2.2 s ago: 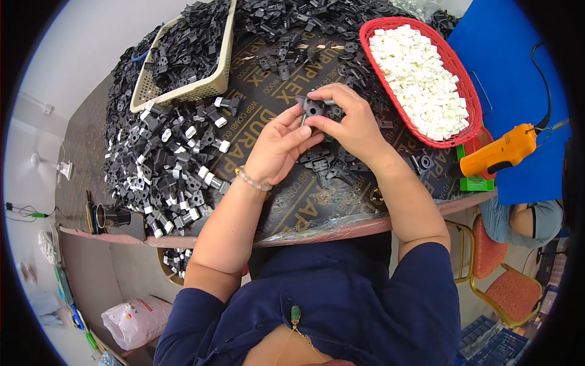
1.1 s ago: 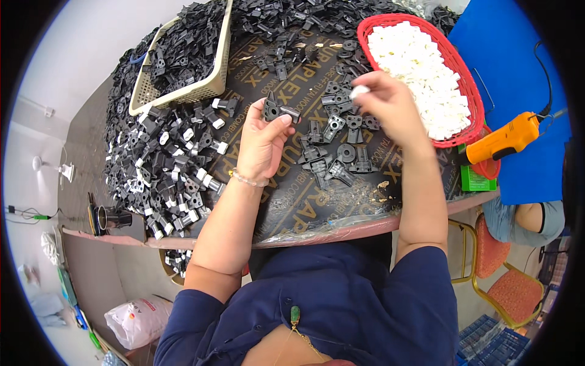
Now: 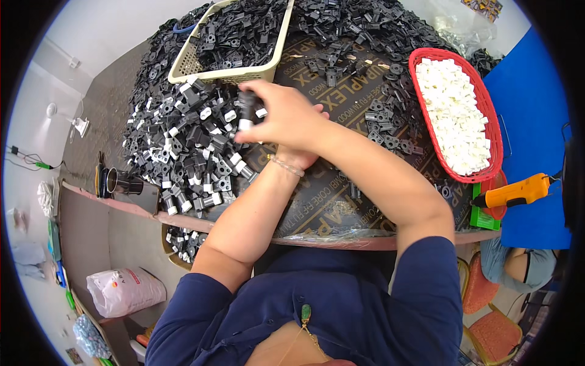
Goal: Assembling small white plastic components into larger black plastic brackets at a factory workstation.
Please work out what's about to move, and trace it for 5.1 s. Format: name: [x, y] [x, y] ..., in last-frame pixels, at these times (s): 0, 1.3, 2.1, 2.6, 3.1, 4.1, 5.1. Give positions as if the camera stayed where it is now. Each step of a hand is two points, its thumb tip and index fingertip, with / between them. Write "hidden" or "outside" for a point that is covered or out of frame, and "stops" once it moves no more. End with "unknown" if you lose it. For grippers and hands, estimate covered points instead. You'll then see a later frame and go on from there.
black plastic bracket half: hidden [307, 110] [345, 123] [354, 122] [357, 135] [330, 117] [340, 125]
black plastic bracket half: hidden hidden [368, 124] [363, 121] [362, 134] [328, 114] [338, 123]
small white plastic cap: hidden hidden hidden hidden hidden [380, 126] [362, 137]
left hand: [289, 106]/[311, 102] [307, 110]/[303, 101] [340, 124]/[341, 114] [350, 133]/[354, 115] [354, 144]/[355, 134] [340, 127]/[329, 103] [351, 138]/[339, 101]
right hand: [243, 139]/[245, 86] [315, 75]/[302, 58] [368, 133]/[374, 108] [362, 138]/[369, 113] [366, 138]/[367, 127] [387, 131]/[379, 120] [357, 139]/[358, 127]

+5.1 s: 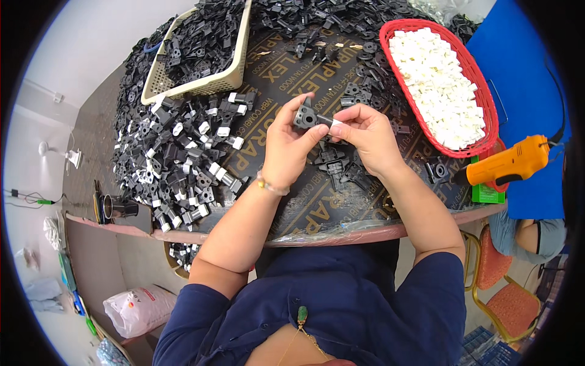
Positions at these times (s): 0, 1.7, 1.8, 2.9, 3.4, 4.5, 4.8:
black plastic bracket half: hidden [295, 105] [296, 105] [308, 110] [322, 110] [300, 103] [292, 104]
black plastic bracket half: hidden [349, 92] [352, 92] [316, 109] [325, 108] [299, 99] [290, 101]
left hand: [324, 129]/[306, 93] [289, 103]/[291, 95] [289, 103]/[291, 96] [300, 111]/[305, 101] [318, 125]/[321, 110] [303, 118]/[294, 98] [300, 116]/[286, 95]
right hand: [332, 130]/[331, 116] [347, 100]/[344, 92] [350, 99]/[348, 92] [323, 130]/[319, 92] [330, 117]/[330, 93] [436, 111]/[436, 107] [382, 96]/[375, 84]

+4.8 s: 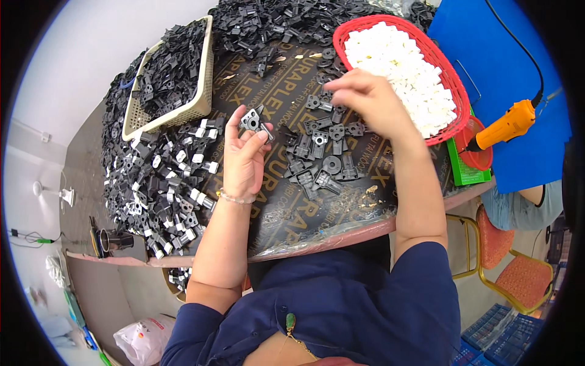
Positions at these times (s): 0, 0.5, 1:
black plastic bracket half: [255, 123] [258, 130] [268, 128]
black plastic bracket half: [252, 121] [254, 129] [267, 126]
left hand: [263, 133]/[248, 115] [269, 134]/[246, 109] [272, 136]/[261, 106]
right hand: [339, 99]/[331, 89] [281, 135]/[275, 125] [278, 143]/[275, 111]

